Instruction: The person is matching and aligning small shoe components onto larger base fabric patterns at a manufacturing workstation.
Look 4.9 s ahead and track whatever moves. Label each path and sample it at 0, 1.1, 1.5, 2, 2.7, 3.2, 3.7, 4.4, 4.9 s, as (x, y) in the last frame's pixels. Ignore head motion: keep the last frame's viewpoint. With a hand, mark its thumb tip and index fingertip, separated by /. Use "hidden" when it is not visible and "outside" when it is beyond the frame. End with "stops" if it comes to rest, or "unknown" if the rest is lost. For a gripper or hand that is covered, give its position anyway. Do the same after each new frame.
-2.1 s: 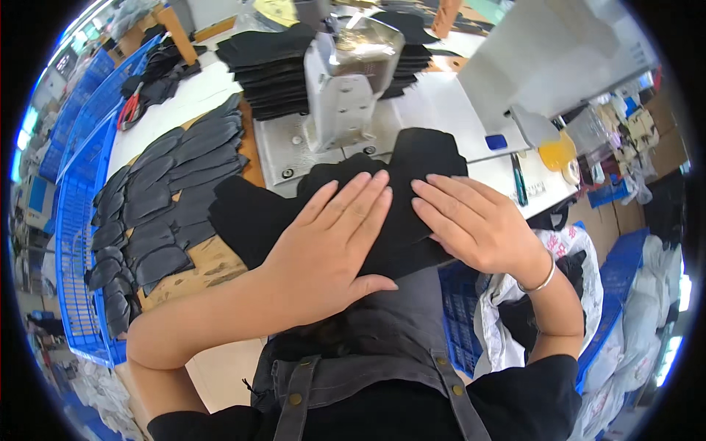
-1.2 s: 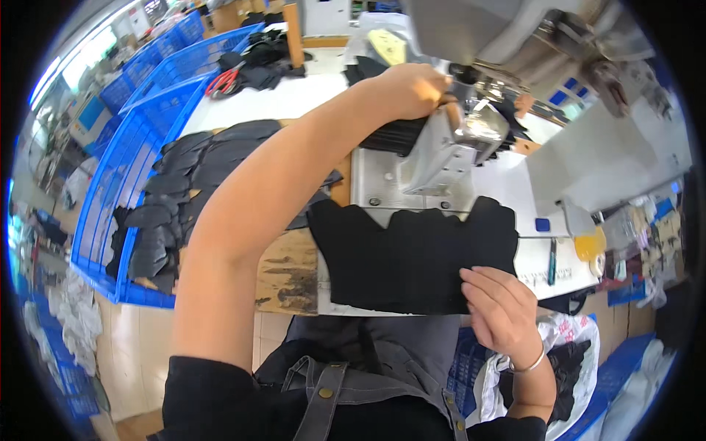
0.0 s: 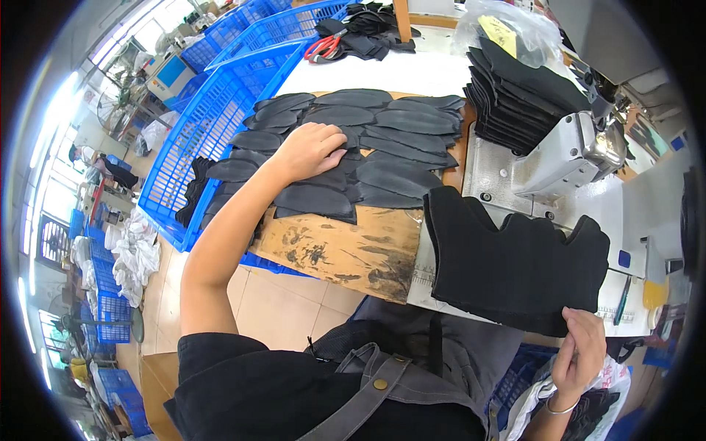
small black leaf-shaped piece: hidden (350, 235) (350, 243) (256, 229) (529, 289) (520, 283) (519, 286) (511, 285) (511, 284)
left hand: (341, 151)/(342, 142) (367, 255)/(354, 246) (343, 233)/(327, 231) (218, 224)/(220, 222) (494, 296)/(490, 271) (502, 303)/(464, 293) (499, 306)/(469, 297) (489, 280)/(465, 271) (480, 283)/(460, 273)
right hand: (572, 332)/(570, 318) (468, 366)/(462, 352) (378, 305)/(367, 277) (366, 319)/(363, 291) (547, 301)/(554, 286) (533, 305)/(549, 281) (531, 312)/(550, 292) (528, 310)/(554, 278) (531, 310)/(555, 284)

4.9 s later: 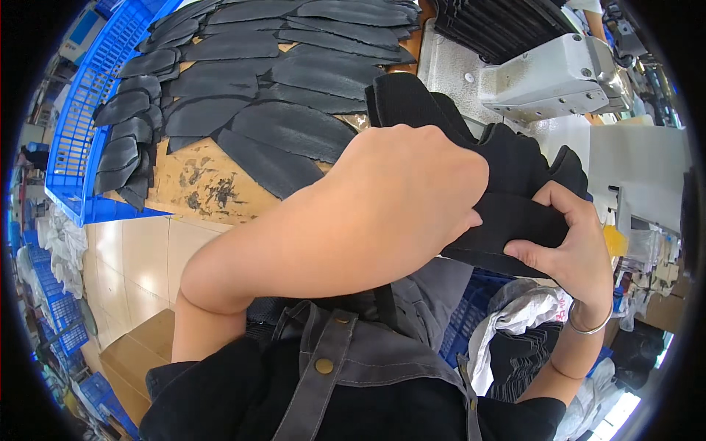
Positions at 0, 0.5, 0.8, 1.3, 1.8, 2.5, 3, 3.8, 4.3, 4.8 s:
large black notched fabric panel: (496, 180) (496, 180) (496, 180) (496, 180) (496, 180) hidden outside outside stops
small black leaf-shaped piece: (496, 220) (521, 225) (515, 226) (513, 221) (510, 220) hidden hidden hidden hidden hidden
small black leaf-shaped piece: (296, 127) (296, 127) (296, 127) (296, 127) (296, 127) (296, 127) (296, 127) (296, 127) (296, 137) (103, 44)
small black leaf-shaped piece: (270, 165) (270, 165) (270, 165) (270, 165) (270, 165) (270, 165) (270, 165) (270, 165) (305, 202) (295, 181)
left hand: (455, 218)/(430, 204) (457, 286)/(511, 220) (452, 277)/(514, 237) (443, 267)/(511, 238) (445, 267)/(498, 201) unknown
right hand: (511, 251)/(539, 223) (531, 235)/(547, 219) (546, 227)/(553, 233) (538, 231)/(553, 227) (536, 246)/(542, 207) (536, 270)/(543, 251) (524, 274)/(535, 257) (407, 311)/(393, 302) (334, 268)/(315, 229) (338, 264)/(319, 225)

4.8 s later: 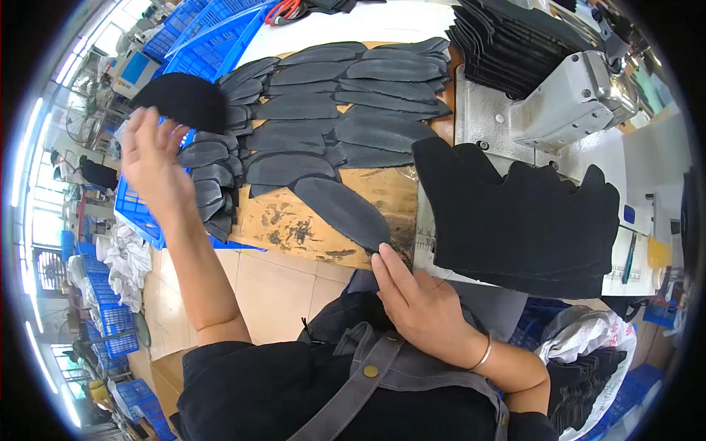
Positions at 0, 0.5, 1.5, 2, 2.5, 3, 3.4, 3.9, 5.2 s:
large black notched fabric panel: (514, 220) (514, 220) (514, 220) (514, 220) (514, 220) (514, 220) (514, 220) (514, 220) (549, 219)
small black leaf-shaped piece: (182, 101) (343, 201) (548, 247) (540, 243) (536, 242) (524, 245) (562, 244) (554, 253) (558, 234)
left hand: (156, 108)/(155, 103) (283, 195)/(262, 144) (522, 253)/(499, 243) (518, 262)/(490, 241) (514, 257)/(490, 240) (498, 243)/(472, 230) (499, 286)/(531, 231) (493, 308)/(547, 261) (487, 249)/(498, 193)
right hand: (397, 292)/(380, 258) (395, 280)/(384, 254) (552, 260)/(560, 242) (543, 267)/(558, 240) (539, 267)/(556, 231) (536, 271)/(556, 233) (538, 262)/(557, 229) (573, 247)/(586, 254) (604, 252)/(613, 229)

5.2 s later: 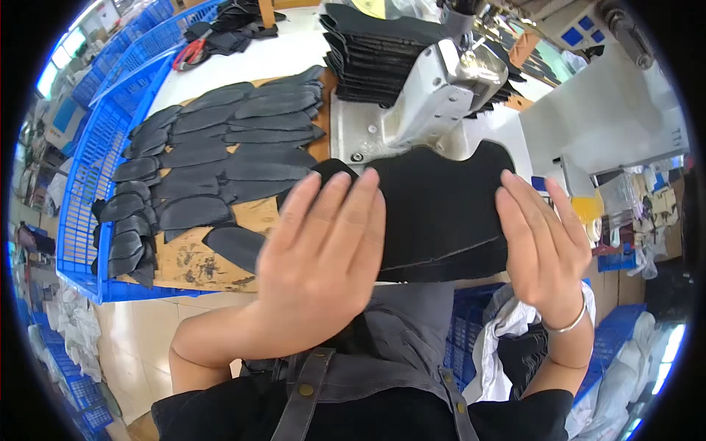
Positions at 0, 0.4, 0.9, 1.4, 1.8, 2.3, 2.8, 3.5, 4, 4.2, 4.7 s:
large black notched fabric panel: (425, 209) outside (418, 32) (402, 32) (402, 32) hidden hidden hidden hidden hidden hidden
small black leaf-shaped piece: (237, 246) (237, 246) (237, 246) (237, 246) (252, 250) (250, 246) (245, 245) (404, 305) (441, 248) (449, 240) (445, 237)
left hand: (361, 250)/(358, 198) (193, 23)/outside (423, 57)/(418, 5) (301, 193)/(299, 158) (285, 304)/(290, 274) (285, 292)/(293, 264) (277, 288)/(294, 261) (358, 336)/(340, 297) (406, 253)/(403, 220) (424, 247)/(400, 241) (430, 251)/(396, 234)
right hand: (498, 225)/(501, 202) (478, 246)/(481, 229) (458, 260)/(458, 249) (405, 323)/(395, 316) (361, 326)/(348, 313) (362, 324)/(349, 311) (365, 325)/(347, 313) (395, 346)/(403, 262) (469, 253)/(477, 247) (467, 246)/(471, 228) (461, 256)/(469, 228)

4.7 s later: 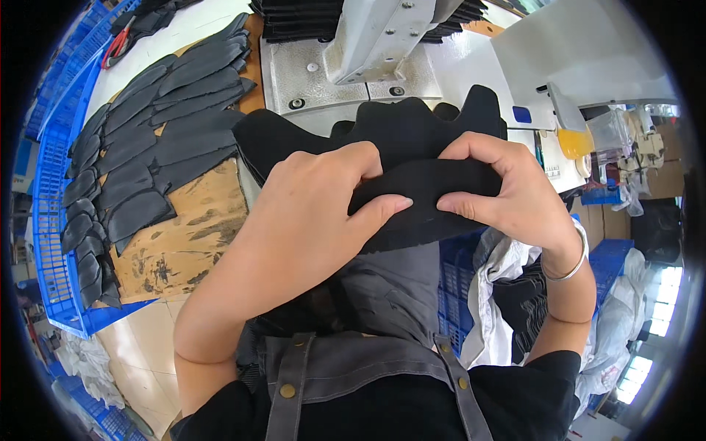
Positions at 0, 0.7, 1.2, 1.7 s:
small black leaf-shaped piece: (419, 187) (407, 186) (398, 193) (406, 195)
left hand: (402, 206)/(354, 191) (393, 205)/(348, 190) (371, 200)/(330, 184) (373, 204)/(341, 187)
right hand: (443, 207)/(448, 171) (430, 218)/(442, 163) stops

